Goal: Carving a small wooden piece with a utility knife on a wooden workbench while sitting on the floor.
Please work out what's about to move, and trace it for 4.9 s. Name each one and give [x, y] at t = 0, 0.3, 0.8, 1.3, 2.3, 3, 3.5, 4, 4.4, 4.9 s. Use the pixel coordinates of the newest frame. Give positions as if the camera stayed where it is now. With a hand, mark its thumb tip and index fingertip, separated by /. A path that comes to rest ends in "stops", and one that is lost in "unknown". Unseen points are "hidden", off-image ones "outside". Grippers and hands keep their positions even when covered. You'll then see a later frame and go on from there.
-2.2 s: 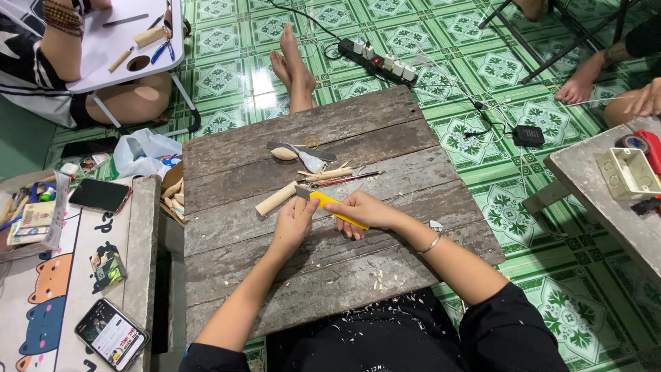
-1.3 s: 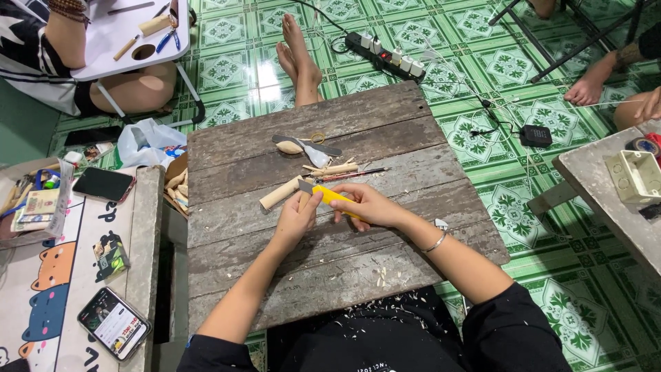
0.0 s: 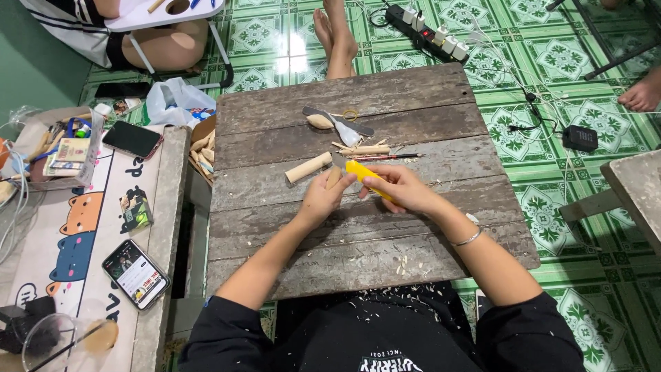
yellow utility knife: [364, 174] [365, 183] [364, 183] [366, 187] [367, 185] [366, 181] [367, 185] stops
left hand: [355, 173]/[340, 189] [364, 182]/[347, 186] [361, 182]/[344, 185] [361, 185]/[349, 187] [367, 183]/[351, 189] [362, 181]/[349, 188] [366, 182]/[351, 188] [364, 186]/[355, 178] [365, 186]/[356, 179] [369, 190]/[360, 183]

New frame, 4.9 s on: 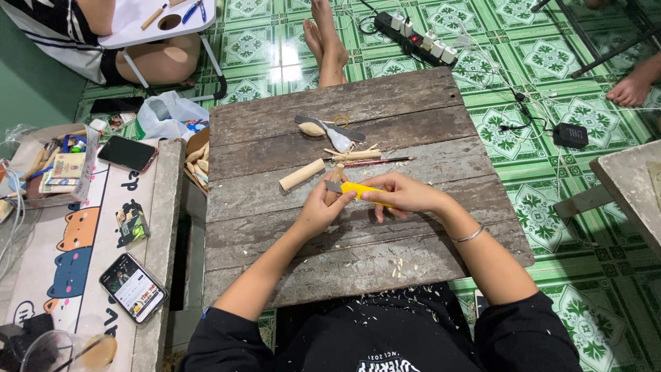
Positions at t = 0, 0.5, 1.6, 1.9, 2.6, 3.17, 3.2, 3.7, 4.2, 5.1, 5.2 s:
left hand: [360, 194]/[351, 188] [351, 185]/[340, 196] [354, 188]/[343, 195] [353, 188]/[344, 191] [354, 190]/[346, 185] [353, 190]/[347, 177] [352, 189]/[347, 175] [352, 182]/[343, 186] [349, 182]/[340, 188] [342, 181]/[339, 178] [351, 177]/[346, 175]

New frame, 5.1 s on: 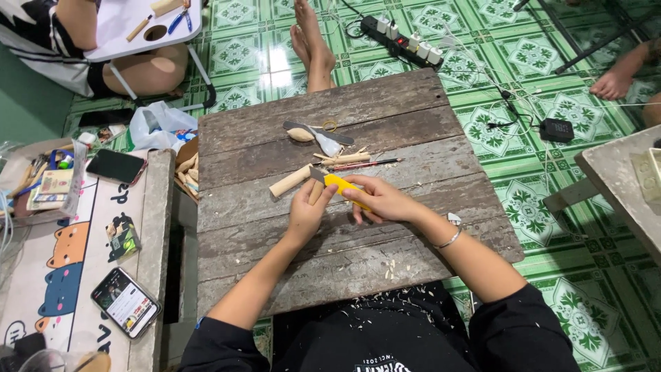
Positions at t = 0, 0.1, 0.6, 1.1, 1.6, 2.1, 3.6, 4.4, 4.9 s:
left hand: [331, 186]/[328, 183] [339, 181]/[334, 180] [336, 190]/[329, 197] [336, 186]/[333, 179] [336, 186]/[332, 172] [335, 184]/[326, 169] [337, 188]/[333, 186] stops
right hand: [347, 190]/[331, 182] [347, 191]/[332, 183] [349, 194]/[347, 208] [346, 193]/[334, 190] [345, 193]/[333, 189] [347, 190]/[334, 187] [351, 192]/[337, 186] [349, 197]/[336, 192] [350, 198]/[336, 192]

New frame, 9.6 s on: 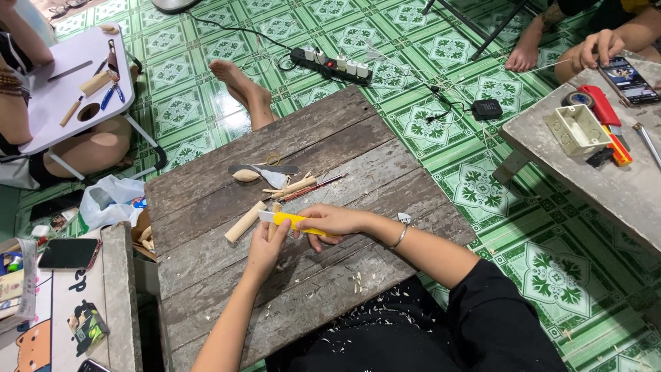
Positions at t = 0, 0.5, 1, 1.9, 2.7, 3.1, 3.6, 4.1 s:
right hand: [299, 223]/[293, 232] [297, 216]/[290, 223] [297, 217]/[288, 222] [297, 223]/[286, 223] [298, 220]/[287, 226] [299, 218]/[293, 227] [302, 207]/[302, 215] [295, 216]/[310, 223]

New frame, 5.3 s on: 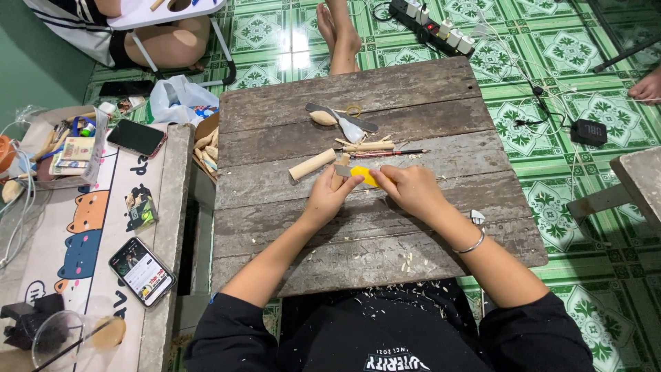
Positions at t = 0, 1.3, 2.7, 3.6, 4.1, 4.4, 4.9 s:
left hand: [364, 174]/[350, 181] [364, 177]/[355, 164] [369, 175]/[351, 174] [361, 175]/[343, 185] [354, 171]/[349, 162] [359, 173]/[350, 171] [356, 174]/[351, 162]
right hand: [375, 174]/[388, 187] [374, 176]/[388, 189] [374, 175]/[389, 188] [375, 174]/[389, 184] [365, 188]/[358, 164] [366, 188]/[363, 166] [369, 190]/[364, 171]

